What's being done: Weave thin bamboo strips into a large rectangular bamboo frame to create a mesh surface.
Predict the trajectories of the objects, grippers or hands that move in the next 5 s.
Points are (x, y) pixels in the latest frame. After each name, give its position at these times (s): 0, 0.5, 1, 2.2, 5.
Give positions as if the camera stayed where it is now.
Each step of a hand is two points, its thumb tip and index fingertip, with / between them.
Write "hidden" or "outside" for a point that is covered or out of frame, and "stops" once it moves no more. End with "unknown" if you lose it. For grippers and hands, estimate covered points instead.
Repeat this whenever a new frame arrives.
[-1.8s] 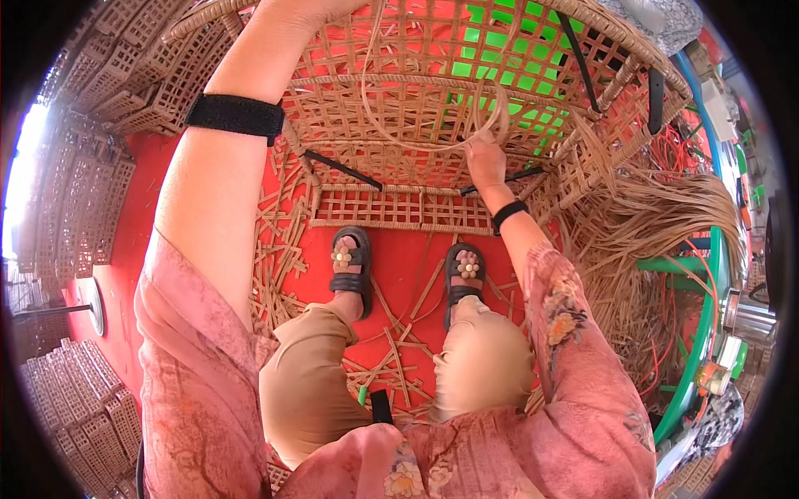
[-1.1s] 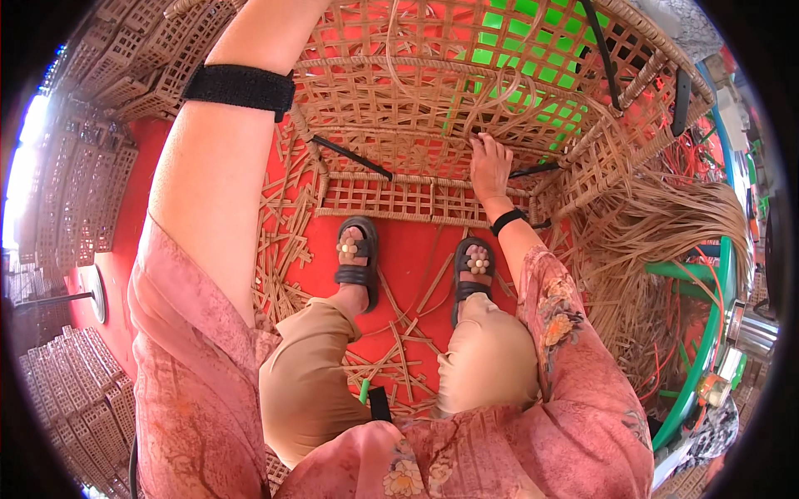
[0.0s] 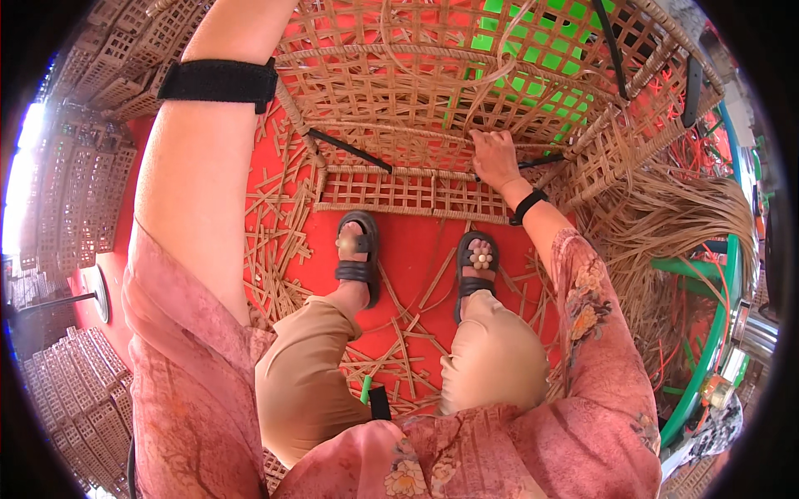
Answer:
large woven rectangular basket frame: (456, 85) (454, 86) (461, 74) (471, 100) (457, 104)
long thin bamboo strip: (482, 90) (482, 90) (487, 92) (493, 224) (470, 196)
right hand: (477, 154)/(475, 135) (480, 146)/(474, 132) (499, 161)/(494, 152) (461, 261)/(464, 263) (455, 232)/(457, 239)

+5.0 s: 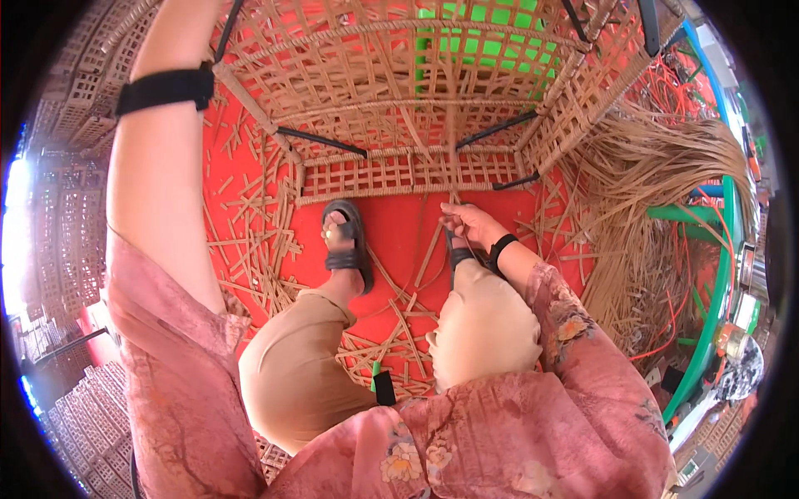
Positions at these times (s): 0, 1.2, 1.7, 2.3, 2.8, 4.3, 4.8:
large woven rectangular basket frame: (412, 77) hidden (245, 174) (351, 328) (451, 471) (487, 392) (487, 392)
long thin bamboo strip: (452, 168) hidden (603, 77) (521, 373) (471, 377) (469, 310) outside
left hand: outside (166, 209)/(157, 202) (162, 233)/(55, 205) (250, 223)/(157, 171) (308, 357)/(223, 374) (461, 215)/(464, 228) outside

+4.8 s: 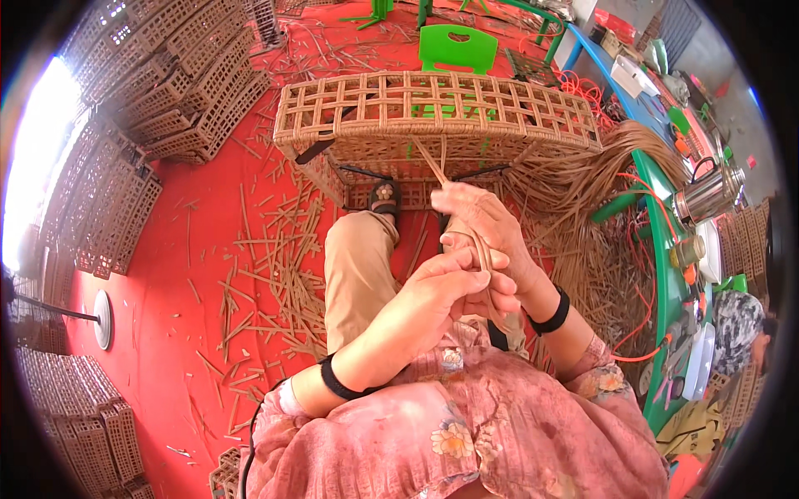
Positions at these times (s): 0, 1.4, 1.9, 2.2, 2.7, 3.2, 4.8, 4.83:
large woven rectangular basket frame: (431, 128) (431, 128) (431, 128) (431, 128) (431, 128) (431, 128) (430, 195) (430, 196)
long thin bamboo strip: (467, 232) (550, 300) (500, 276) (469, 278) (435, 264) (467, 277) (392, 327) (392, 322)
left hand: (484, 268)/(504, 264) (515, 319)/(509, 312) (300, 323)/(299, 314) (348, 283)/(346, 233) (286, 308)/(294, 318) (253, 347)/(234, 341) (375, 141)/(381, 129) (377, 146)/(383, 135)
right hand: (452, 231)/(440, 201) (584, 294)/(544, 253) (696, 196)/(687, 180) (599, 182)/(586, 159) (582, 203)/(575, 198) (608, 194)/(599, 175) (424, 227)/(411, 227) (424, 223)/(410, 222)

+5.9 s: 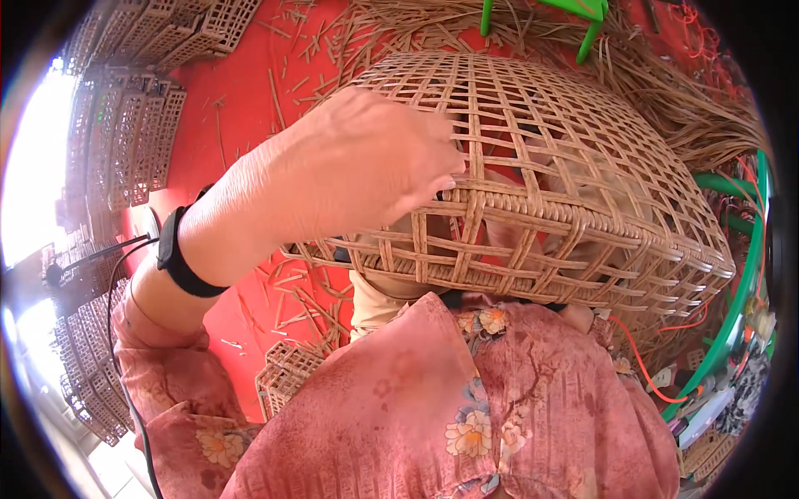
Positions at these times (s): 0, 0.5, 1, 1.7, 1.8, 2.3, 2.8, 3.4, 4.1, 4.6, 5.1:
large woven rectangular basket frame: (512, 187) (516, 188) (514, 191) (520, 190) (521, 186) (514, 185) (524, 191) (501, 186) (515, 89) (519, 13) (507, 94)
long thin bamboo strip: hidden hidden (391, 308) (393, 310) (392, 303) (388, 295) (391, 295) (396, 277) (417, 196) (440, 105) hidden
left hand: (432, 182)/(448, 161) (418, 168)/(441, 151) (436, 154)/(467, 153) (460, 136)/(462, 149) (455, 139)/(457, 146) (450, 158)/(450, 141) (464, 170)/(487, 145) (354, 123)/(350, 83) (348, 7)/outside outside (428, 195)/(415, 190)
right hand: (514, 218)/(469, 180) (543, 200)/(475, 162) (512, 188)/(459, 160) (555, 206)/(481, 157) (538, 205)/(482, 165) (494, 185)/(467, 167) (494, 204)/(467, 177) (513, 167)/(470, 151) (561, 106)/(522, 81) (433, 71)/(422, 65) (473, 97)/(473, 90)

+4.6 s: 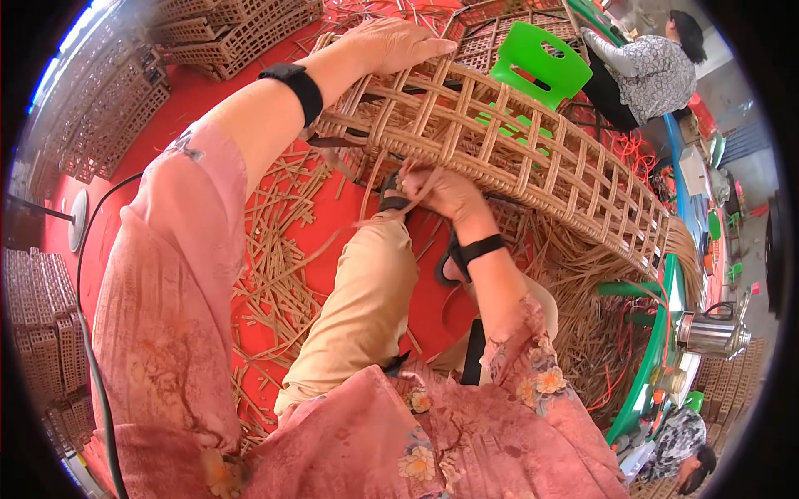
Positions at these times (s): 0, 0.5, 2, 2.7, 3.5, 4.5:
large woven rectangular basket frame: (493, 152) (450, 210) (497, 126) (490, 123) (494, 133) (490, 115)
long thin bamboo strip: (406, 208) hidden (365, 238) (345, 228) (428, 156) (435, 132)
left hand: (441, 50)/(432, 46) (391, 278)/(380, 272) (316, 229)/(320, 222) (263, 381)/(261, 371) (443, 100)/(451, 106) (433, 121)/(441, 124)
right hand: (411, 179)/(403, 172) (423, 207)/(424, 201) (552, 103)/(569, 90) (546, 91)/(563, 79) (539, 97)/(556, 83) (535, 94)/(553, 79)

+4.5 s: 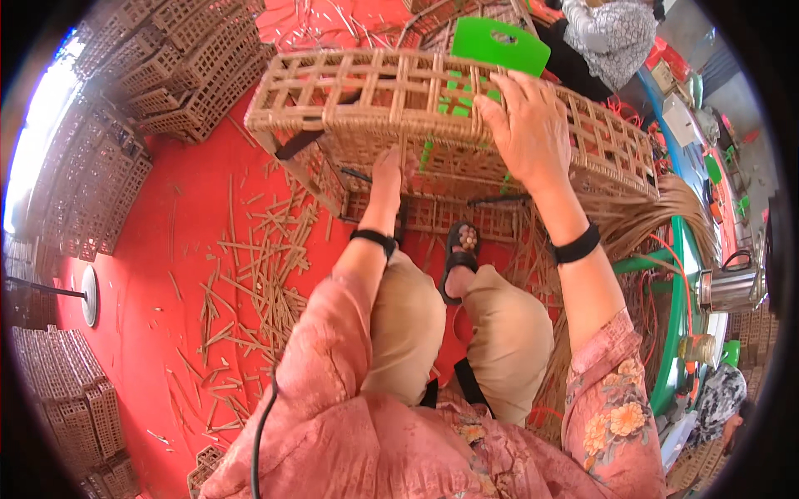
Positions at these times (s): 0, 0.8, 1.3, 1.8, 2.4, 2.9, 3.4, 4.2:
large woven rectangular basket frame: (443, 137) (478, 175) (492, 178) (495, 165) (494, 169) (480, 178) (476, 162) (476, 147)
long thin bamboo strip: (403, 162) (395, 206) (386, 259) (526, 191) (645, 334) (647, 415) (643, 329) (526, 172)
left hand: (401, 150)/(410, 150) (381, 195)/(376, 197) (421, 107)/(394, 71) (419, 99)/(391, 65) (419, 88)/(393, 61) (421, 82)/(403, 70) (427, 65)/(402, 55) (444, 67)/(415, 52)
right hand: (485, 103)/(502, 79) (482, 152)/(509, 120) (503, 251)/(517, 232) (547, 222)/(528, 218) (673, 363)/(677, 347) (688, 445)/(674, 412) (661, 383)/(669, 361) (536, 157)/(533, 167)

